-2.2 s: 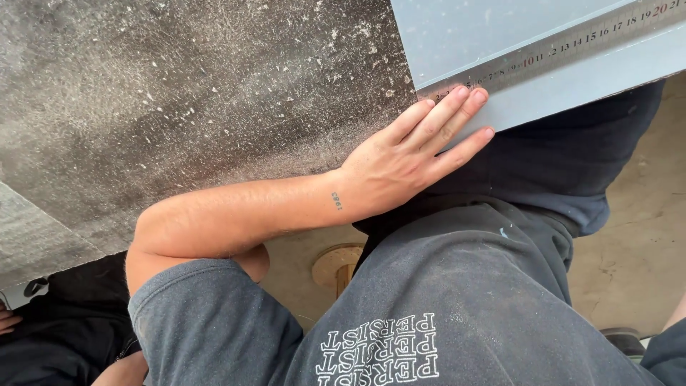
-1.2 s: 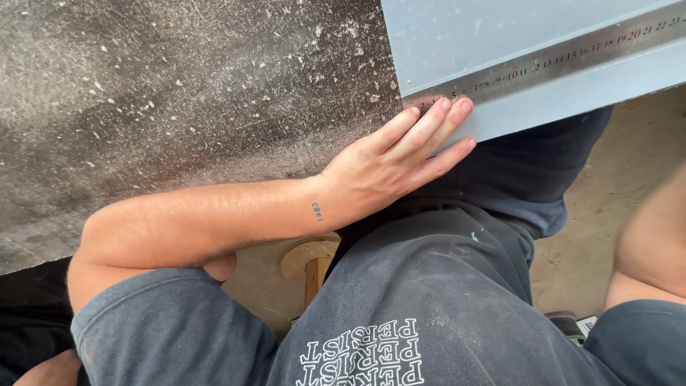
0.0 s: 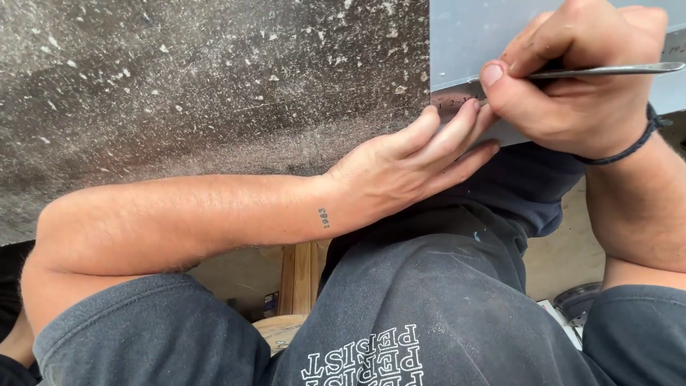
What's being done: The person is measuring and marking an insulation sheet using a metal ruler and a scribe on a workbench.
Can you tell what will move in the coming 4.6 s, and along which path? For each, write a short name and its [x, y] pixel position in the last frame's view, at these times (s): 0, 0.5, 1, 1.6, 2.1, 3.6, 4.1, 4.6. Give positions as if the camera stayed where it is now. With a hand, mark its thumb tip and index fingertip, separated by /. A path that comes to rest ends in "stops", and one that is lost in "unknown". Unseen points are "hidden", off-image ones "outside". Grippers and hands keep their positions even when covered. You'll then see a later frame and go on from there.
thin metal scribe: [579, 73] [563, 77] [560, 79] [560, 81] [560, 87] [618, 38] [620, 41] hidden
left hand: [447, 170]/[493, 143] [449, 165]/[494, 141] [449, 164]/[496, 141] [449, 164]/[494, 139] [477, 159]/[500, 135] [514, 132]/[525, 110] [516, 135]/[526, 112] [515, 142]/[528, 113]
right hand: [482, 59]/[517, 69] [485, 62]/[523, 77] [494, 65]/[529, 78] [494, 63]/[531, 77] [477, 66]/[507, 81] [527, 30]/[554, 41] [531, 26]/[552, 48] unknown

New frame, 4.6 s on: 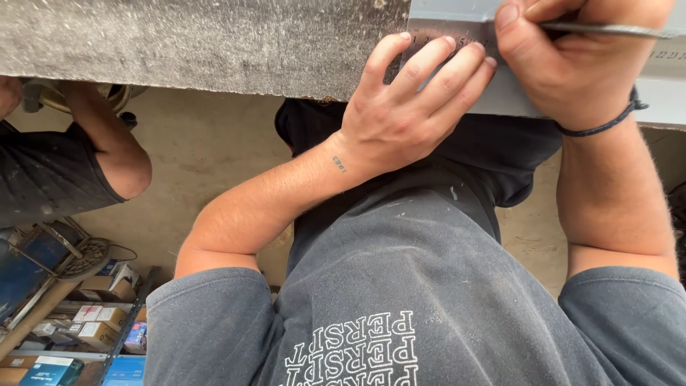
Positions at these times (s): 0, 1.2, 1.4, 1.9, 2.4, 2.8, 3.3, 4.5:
thin metal scribe: hidden [600, 13] [596, 11] [606, 8] [621, 6] [604, 6] [609, 0] outside
left hand: [470, 87]/[489, 63] [475, 96]/[495, 67] [479, 99]/[496, 67] [479, 104]/[495, 71] [474, 92]/[493, 72] [479, 97]/[511, 67] [482, 101]/[511, 66] [477, 97]/[511, 66]

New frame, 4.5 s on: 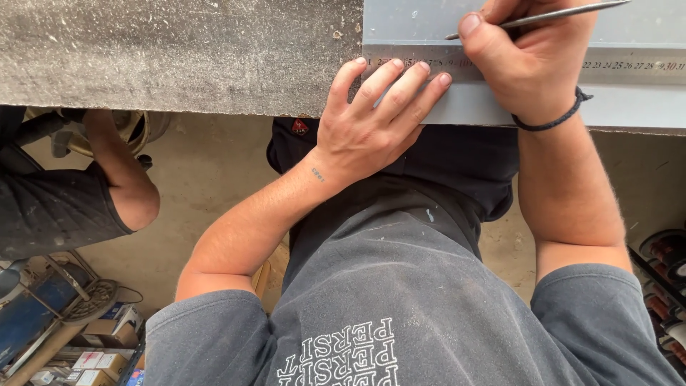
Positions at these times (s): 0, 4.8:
left hand: [421, 104]/[444, 76] [463, 98]/[488, 74]

